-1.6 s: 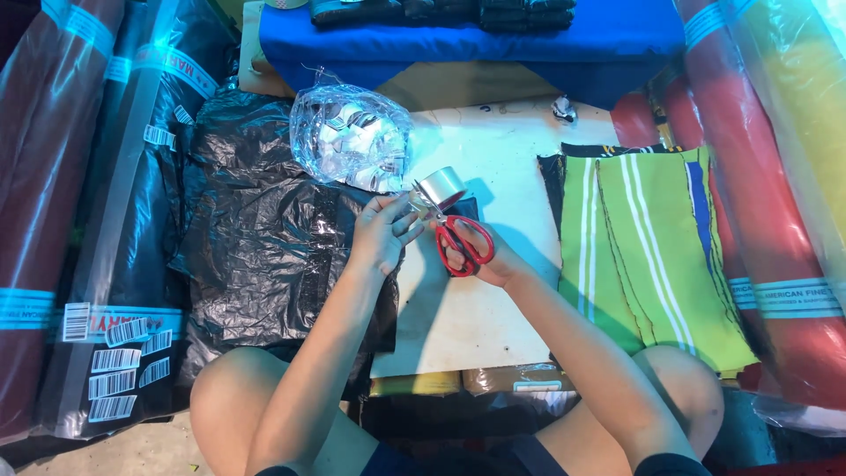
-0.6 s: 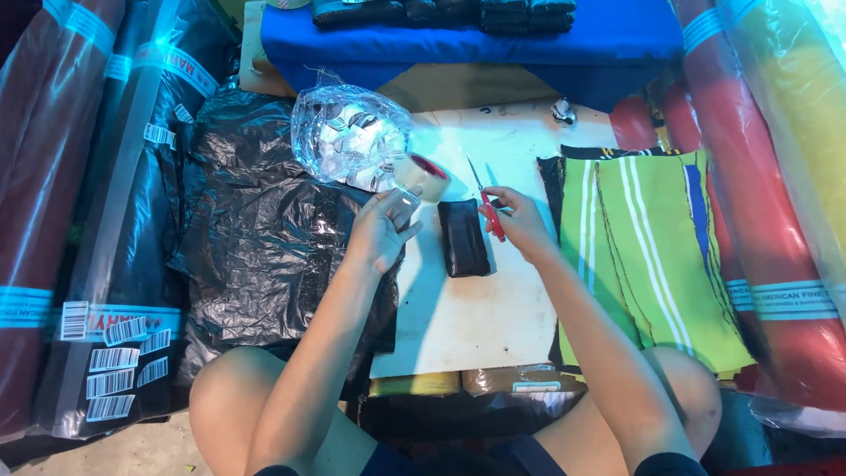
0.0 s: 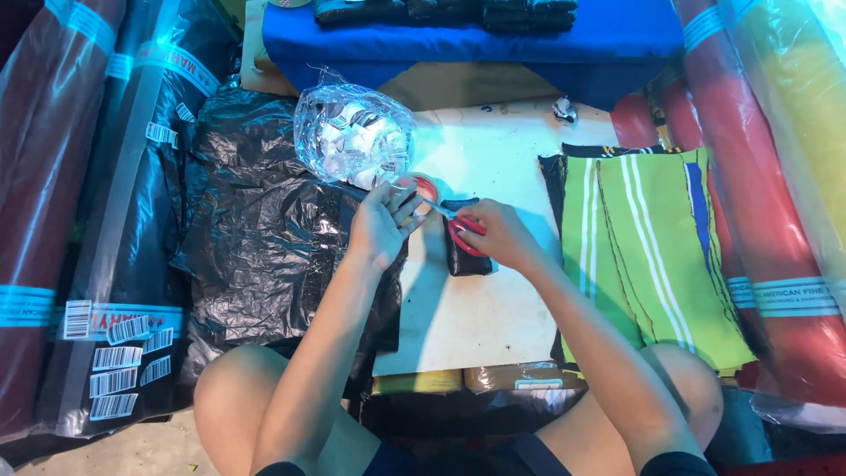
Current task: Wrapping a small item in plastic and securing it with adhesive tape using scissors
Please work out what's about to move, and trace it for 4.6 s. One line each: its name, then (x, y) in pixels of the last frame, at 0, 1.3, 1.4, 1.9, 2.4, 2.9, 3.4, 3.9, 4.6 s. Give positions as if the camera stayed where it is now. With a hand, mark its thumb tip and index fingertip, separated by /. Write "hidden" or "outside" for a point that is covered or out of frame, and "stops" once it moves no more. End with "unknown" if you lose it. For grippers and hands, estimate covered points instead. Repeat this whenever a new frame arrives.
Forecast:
red-handled scissors: (457, 226) (497, 165) stops
roll of clear adhesive tape: (415, 193) (453, 146) stops
small black plastic-wrapped package: (467, 243) (467, 243) (467, 243) (467, 243) (468, 241) (464, 239) (422, 224) (408, 222) (423, 227)
left hand: (388, 180)/(406, 179) (455, 227)/(468, 223) (457, 228)/(469, 225) (461, 272)/(444, 267) (469, 226)/(453, 201) (465, 230)/(443, 191) (407, 204)/(418, 201) (396, 196)/(424, 201) (412, 204)/(428, 195)
right hand: (461, 233)/(458, 216) (484, 218)/(477, 218) (482, 220)/(476, 222) (505, 207)/(503, 206) (519, 192)/(518, 195) (518, 186)/(516, 186) (498, 189)/(490, 193) (467, 249)/(455, 257) (463, 263)/(459, 276)

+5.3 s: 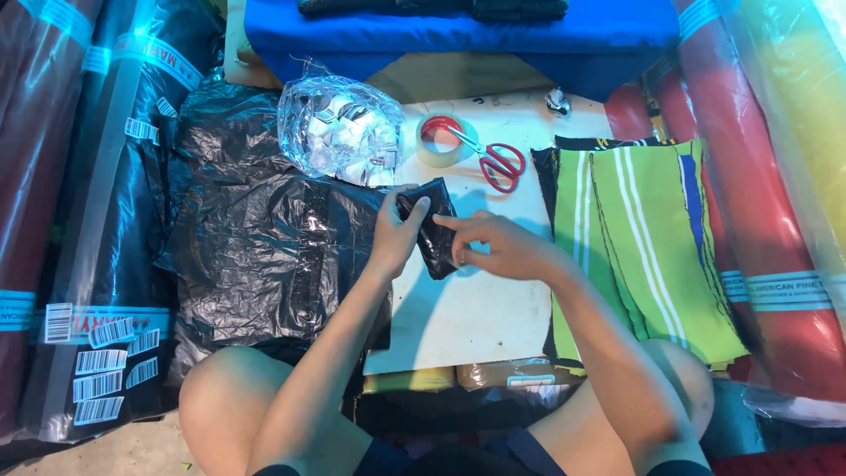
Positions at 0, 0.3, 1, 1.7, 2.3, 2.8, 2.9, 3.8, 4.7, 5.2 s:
left hand: (428, 193)/(409, 181) (421, 197)/(415, 176) (421, 198)/(436, 192) (418, 197)/(432, 189) (418, 201)/(424, 187) (441, 208)/(447, 191) (442, 208)/(447, 191) (439, 206)/(446, 189) stops
right hand: (461, 249)/(454, 263) (461, 203)/(454, 203) (450, 222)/(439, 214) (447, 228)/(434, 223) (427, 252)/(421, 221) (459, 201)/(455, 207) (462, 202)/(455, 207) (448, 234)/(448, 203) (451, 251)/(445, 214) (457, 255)/(441, 214)

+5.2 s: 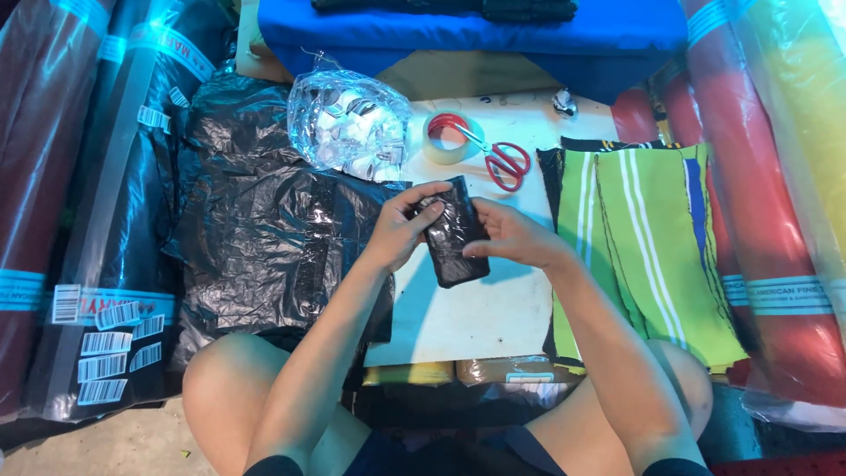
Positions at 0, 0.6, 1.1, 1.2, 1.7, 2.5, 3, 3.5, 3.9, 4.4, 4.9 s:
small black plastic-wrapped package: (452, 231) (460, 238) (462, 239) (459, 240) (459, 245) (456, 202) (449, 214) (454, 214) (460, 223) stops
left hand: (442, 204)/(446, 186) (454, 208)/(460, 191) (443, 207)/(460, 187) (456, 214)/(460, 187) (446, 216)/(460, 192) (472, 241)/(448, 179) (431, 202)/(424, 175) (419, 182)/(413, 168) (432, 213)/(425, 184) (454, 235)/(453, 199) (434, 233)/(417, 212)
right hand: (461, 252)/(446, 212) (478, 204)/(464, 213) (479, 203)/(461, 223) (474, 207)/(460, 228) (479, 207)/(462, 229) (485, 199)/(476, 196) (481, 211)/(482, 204) (485, 208)/(482, 203) (482, 220)/(496, 187) (462, 241)/(463, 205) (461, 237)/(491, 196)

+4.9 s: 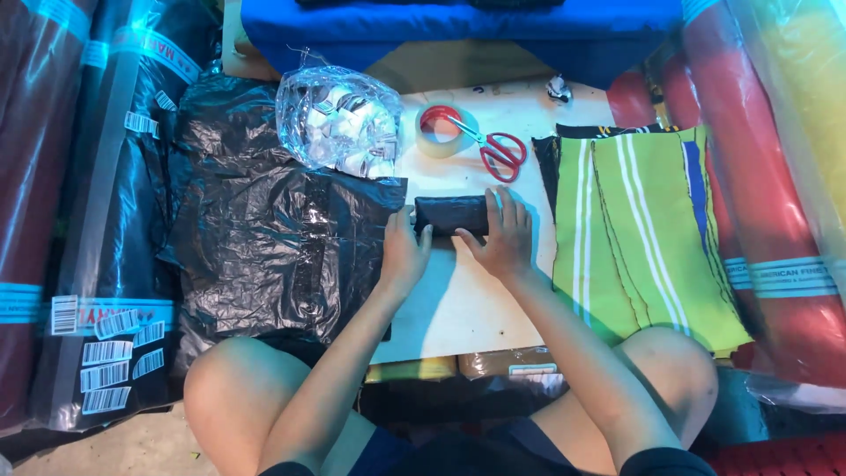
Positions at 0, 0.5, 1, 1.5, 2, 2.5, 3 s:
left hand: (429, 227)/(411, 206) (421, 228)/(415, 221) (422, 232)/(418, 226) (422, 233)/(416, 232) (424, 224)/(414, 227) (431, 207)/(417, 208) (420, 206)/(424, 222)
right hand: (456, 231)/(486, 188) (454, 231)/(478, 190) (453, 230)/(477, 190) (451, 230)/(475, 189) (450, 232)/(475, 190) (447, 243)/(471, 197) (471, 200)/(467, 218)

